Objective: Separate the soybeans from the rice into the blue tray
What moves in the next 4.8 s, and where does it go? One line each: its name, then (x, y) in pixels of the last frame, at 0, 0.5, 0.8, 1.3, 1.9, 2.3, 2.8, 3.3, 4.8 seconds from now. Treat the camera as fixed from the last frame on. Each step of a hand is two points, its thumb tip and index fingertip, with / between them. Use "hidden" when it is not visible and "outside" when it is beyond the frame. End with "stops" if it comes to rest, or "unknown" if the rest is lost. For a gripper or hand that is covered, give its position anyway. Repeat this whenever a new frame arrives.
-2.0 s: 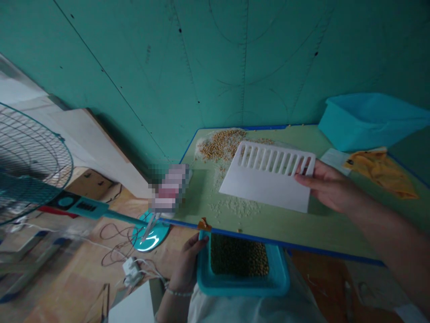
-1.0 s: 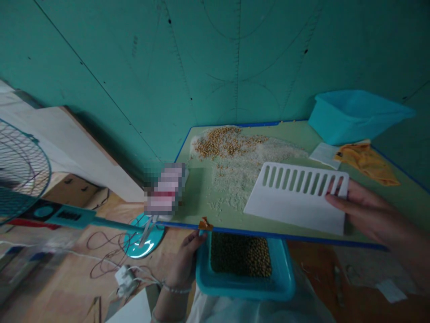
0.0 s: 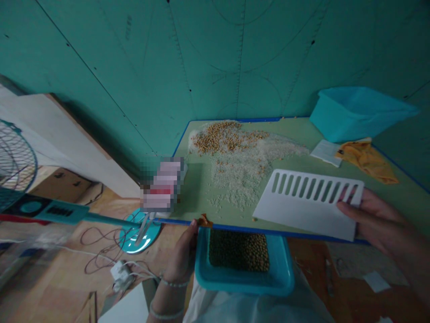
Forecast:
white slotted plastic scraper: (310, 203) (331, 165) (315, 155) (312, 170) (324, 192) (326, 201) (318, 204) (307, 202) (302, 173)
left hand: (200, 221)/(200, 220) (200, 221)/(202, 221) (202, 222)/(206, 218) (200, 221)/(203, 218) (202, 222)/(201, 216) (201, 222)/(201, 215) (201, 223)/(199, 226) (200, 221)/(200, 227) (202, 222)/(204, 229)
right hand: (326, 204)/(327, 194) (345, 165)/(350, 155) (328, 156)/(334, 147) (329, 167)/(333, 162) (347, 195)/(344, 185) (356, 204)/(351, 193) (346, 207)/(341, 196) (330, 201)/(324, 191) (320, 173)/(323, 165)

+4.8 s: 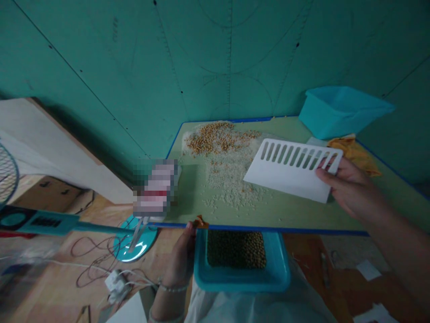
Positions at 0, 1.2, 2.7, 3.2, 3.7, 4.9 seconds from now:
white slotted plastic scraper: (294, 170) (285, 196) (304, 202) (323, 197) (312, 189) (242, 185)
mixed rice and soybeans: (227, 153) (227, 153) (227, 153) (227, 153) (227, 153) (228, 144)
right hand: (310, 169)/(313, 162) (307, 192)/(302, 187) (324, 197)/(321, 191) (340, 196)/(344, 185) (320, 180)/(323, 171) (257, 191)/(259, 186)

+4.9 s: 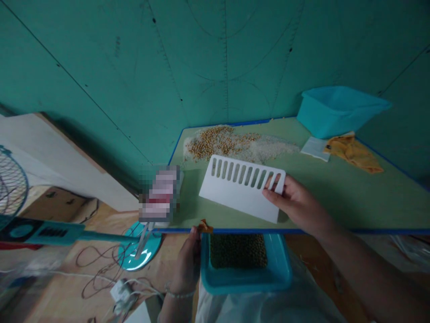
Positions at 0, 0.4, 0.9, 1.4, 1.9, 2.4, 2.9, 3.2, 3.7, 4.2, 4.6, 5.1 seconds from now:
white slotted plastic scraper: (243, 188) (230, 196) (277, 178) (292, 152) (286, 144) (227, 145) (227, 156) (232, 167) (241, 168) (239, 176) (239, 182) (242, 188)
mixed rice and soybeans: (227, 148) (232, 148) (227, 150) (223, 149) (223, 149) (223, 164) (216, 137) (218, 146) (220, 146) (220, 148) (222, 150) (222, 151)
left hand: (201, 229)/(201, 232) (202, 227)/(200, 237) (201, 230)/(201, 233) (200, 229)/(203, 235) (201, 230)/(204, 235) (200, 225)/(205, 222) (200, 226)/(205, 219) (201, 228)/(207, 230) (199, 227)/(200, 228) (199, 228)/(200, 223) (199, 228)/(200, 228) (199, 228)/(199, 228)
right hand: (257, 193)/(259, 188) (243, 202)/(247, 200) (289, 181)/(296, 179) (308, 152)/(309, 147) (300, 146)/(302, 140) (241, 145)/(239, 141) (240, 156)/(238, 152) (247, 166)/(247, 162) (256, 170)/(255, 165) (255, 175)/(252, 169) (256, 181)/(252, 176) (259, 188)/(256, 181)

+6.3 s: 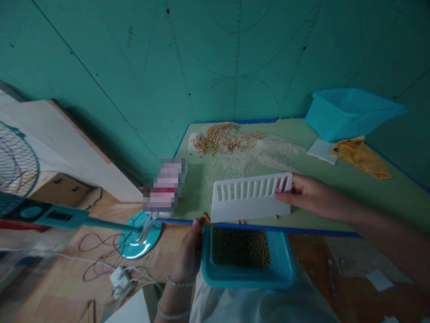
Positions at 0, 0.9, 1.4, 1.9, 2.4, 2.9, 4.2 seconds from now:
white slotted plastic scraper: (251, 198) (332, 192) (309, 218) (293, 207) (279, 205) (266, 197) (269, 193)
left hand: (204, 220)/(204, 227) (202, 220)/(203, 231) (202, 221)/(206, 234) (205, 221)/(208, 235) (204, 221)/(208, 229) (203, 219)/(207, 227) (202, 219)/(209, 233)
right hand: (269, 198)/(264, 193) (344, 195)/(346, 185) (327, 218)/(319, 214) (315, 212)/(310, 207) (300, 206)/(293, 203) (287, 199)/(284, 197) (287, 193)/(288, 193)

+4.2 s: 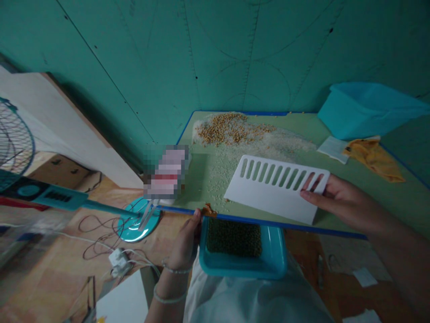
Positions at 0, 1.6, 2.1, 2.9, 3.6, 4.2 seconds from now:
white slotted plastic scraper: (277, 188) (278, 191) (274, 197) (257, 202) (265, 202) (269, 196)
right hand: (299, 189)/(297, 189) (302, 195)/(299, 191) (299, 199)/(293, 193) (280, 206)/(276, 202) (289, 203)/(282, 202) (290, 200)/(284, 198)

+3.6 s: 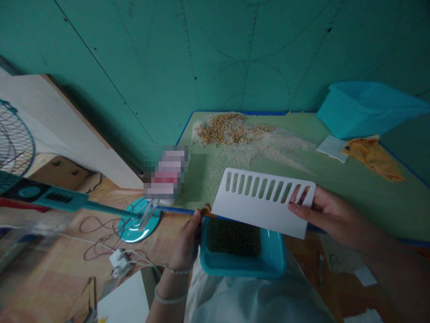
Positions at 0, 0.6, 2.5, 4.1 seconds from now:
white slotted plastic scraper: (264, 202) (268, 196) (326, 135) (299, 134)
blue tray with beans: (243, 249) (243, 249) (245, 249) (251, 254)
left hand: (204, 210)/(213, 219) (205, 210)/(212, 221) (204, 211)/(209, 220) (218, 222)/(211, 215)
right hand: (288, 202)/(282, 201) (289, 200)/(284, 198) (335, 144)/(340, 139) (317, 131)/(319, 130)

